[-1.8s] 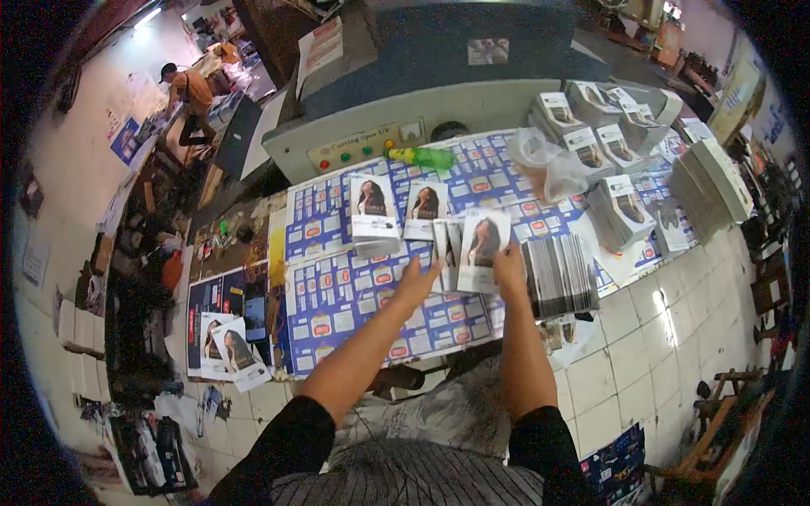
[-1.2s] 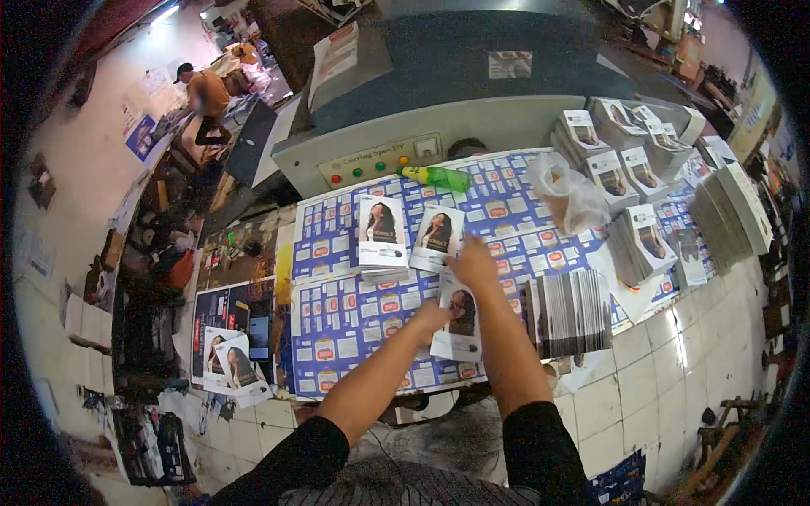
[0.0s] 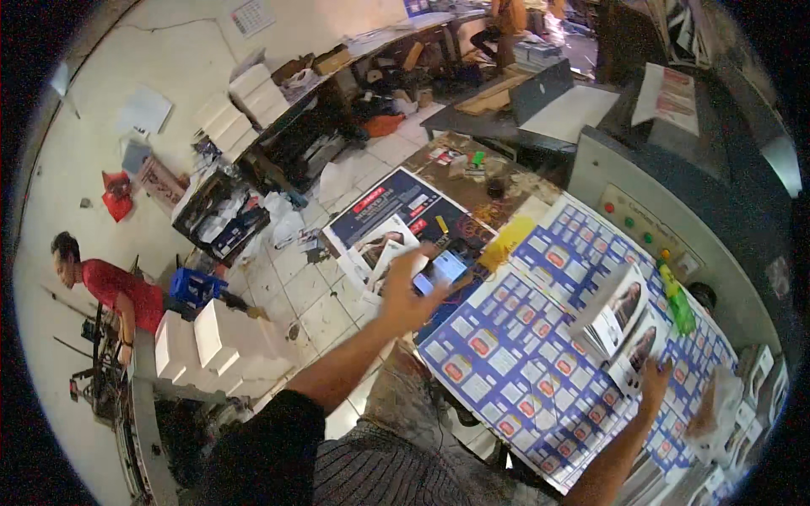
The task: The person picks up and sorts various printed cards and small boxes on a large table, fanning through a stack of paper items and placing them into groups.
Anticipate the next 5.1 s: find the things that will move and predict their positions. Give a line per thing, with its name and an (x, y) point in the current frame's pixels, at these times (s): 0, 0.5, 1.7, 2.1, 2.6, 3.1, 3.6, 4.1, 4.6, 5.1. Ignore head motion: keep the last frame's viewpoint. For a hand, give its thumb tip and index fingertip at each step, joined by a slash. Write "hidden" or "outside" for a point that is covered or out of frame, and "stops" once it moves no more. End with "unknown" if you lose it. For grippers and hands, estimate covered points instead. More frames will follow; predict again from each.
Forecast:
thick stack of printed portrait cards: (380, 253) (394, 273) (349, 293) (393, 342) (519, 350) (516, 373) (512, 358) (504, 375) (485, 342) (429, 409)
left hand: (448, 279)/(431, 241) (387, 269)/(373, 221) (340, 287)/(343, 284) (376, 346)/(381, 319) (489, 383)/(509, 308) (484, 402)/(499, 328) (483, 387)/(493, 327) (479, 389)/(492, 338) (464, 351)/(480, 343) (462, 406)/(495, 390)
right hand: (653, 358)/(667, 353) (481, 342)/(495, 321) (340, 304)/(358, 292) (384, 353)/(440, 316) (500, 383)/(545, 347) (488, 392)/(530, 365) (487, 388)/(533, 361) (484, 394)/(514, 372) (470, 387)/(494, 396) (414, 474)/(503, 408)

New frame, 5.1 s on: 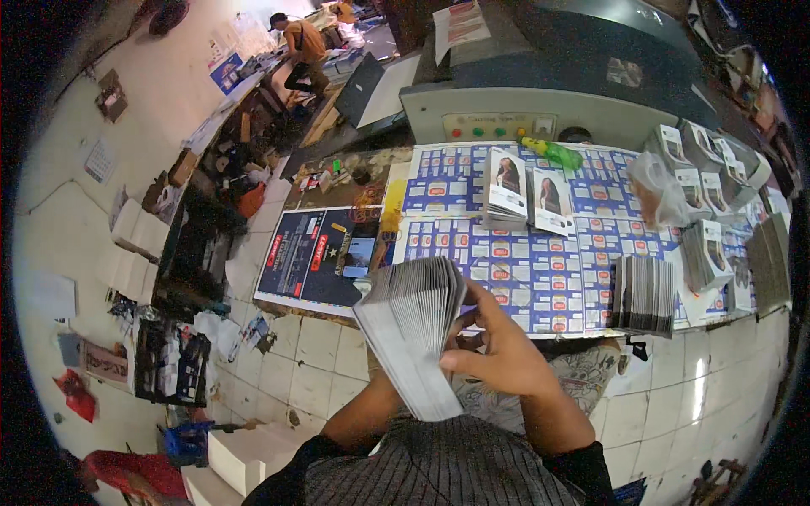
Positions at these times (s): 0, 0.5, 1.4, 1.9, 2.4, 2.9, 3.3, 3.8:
thick stack of printed portrait cards: (411, 329) (413, 358) (413, 358) (412, 352) (420, 355) (427, 346) (415, 336) (418, 334)
right hand: (434, 368)/(456, 279) (439, 394)/(468, 284) (449, 373)/(466, 304) (456, 366)/(480, 320) (479, 369)/(498, 338) (521, 322)/(533, 286) (502, 329)/(505, 301) (465, 345)/(518, 274)

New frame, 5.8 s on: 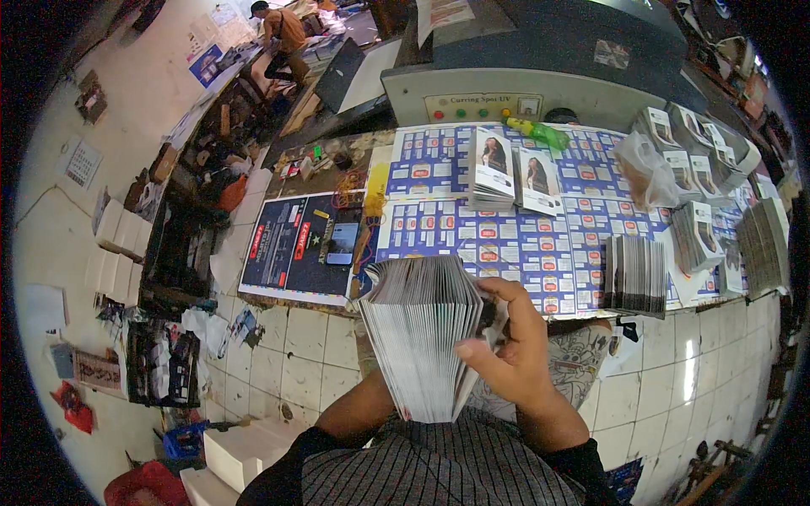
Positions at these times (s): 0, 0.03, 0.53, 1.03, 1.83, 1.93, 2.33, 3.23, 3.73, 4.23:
right hand: (459, 335)/(479, 281) (455, 338)/(479, 280) (452, 340)/(480, 280) (460, 332)/(476, 284) (449, 345)/(484, 297) (447, 346)/(486, 296) (448, 345)/(485, 298) (451, 344)/(486, 299) (470, 323)/(492, 294) (442, 349)/(484, 312)

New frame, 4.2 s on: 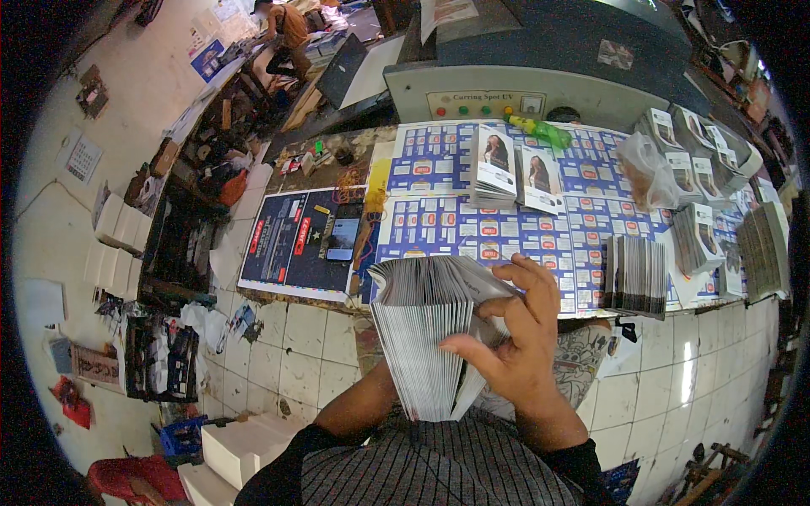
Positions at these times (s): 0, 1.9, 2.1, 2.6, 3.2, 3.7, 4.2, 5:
right hand: (443, 347)/(486, 310) (443, 354)/(486, 311) (443, 349)/(483, 313) (453, 332)/(481, 307) (438, 350)/(475, 308) (448, 341)/(477, 310) (436, 349)/(474, 309) (443, 344)/(476, 309)

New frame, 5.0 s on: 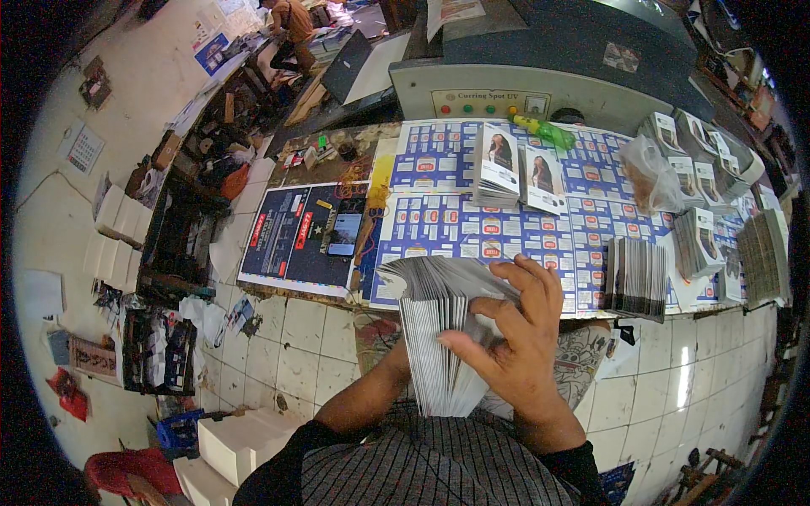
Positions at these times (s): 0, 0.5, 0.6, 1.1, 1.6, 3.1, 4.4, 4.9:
left hand: (462, 305)/(477, 272) (459, 306)/(476, 265) (458, 307)/(475, 270) (456, 304)/(477, 275) (455, 303)/(468, 269) (462, 321)/(474, 282) (463, 342)/(467, 296) (459, 324)/(465, 288)
right hand: (445, 340)/(479, 306) (456, 329)/(472, 313) (437, 339)/(471, 312) (436, 343)/(470, 312) (456, 323)/(470, 302) (440, 340)/(467, 313) (434, 351)/(462, 309) (437, 347)/(463, 311)

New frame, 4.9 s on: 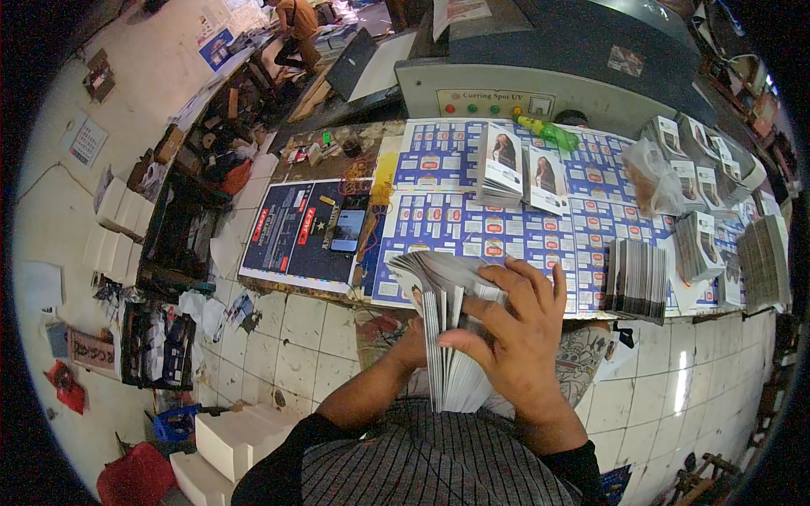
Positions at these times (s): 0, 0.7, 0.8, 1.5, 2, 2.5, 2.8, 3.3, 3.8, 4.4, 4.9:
thick stack of printed portrait cards: (448, 323) (448, 323) (449, 322) (446, 324) (453, 292) (449, 264) (449, 267) (443, 276) (294, 255) (311, 243) (311, 239)
left hand: (462, 322)/(468, 286) (459, 323)/(466, 288) (460, 324)/(467, 288) (477, 338)/(486, 298) (442, 287)/(441, 278) (442, 294)/(418, 255) (443, 303)/(422, 257) (436, 284)/(419, 262) (287, 250)/(284, 241) (305, 235)/(305, 235) (309, 233)/(303, 234)
right hand: (441, 343)/(468, 307) (444, 338)/(463, 310) (447, 338)/(466, 312) (448, 344)/(461, 324) (502, 269)/(486, 258) (457, 290)/(477, 245) (455, 298)/(471, 251) (449, 286)/(453, 262) (456, 288)/(457, 277) (466, 293)/(464, 289) (461, 292)/(462, 287)

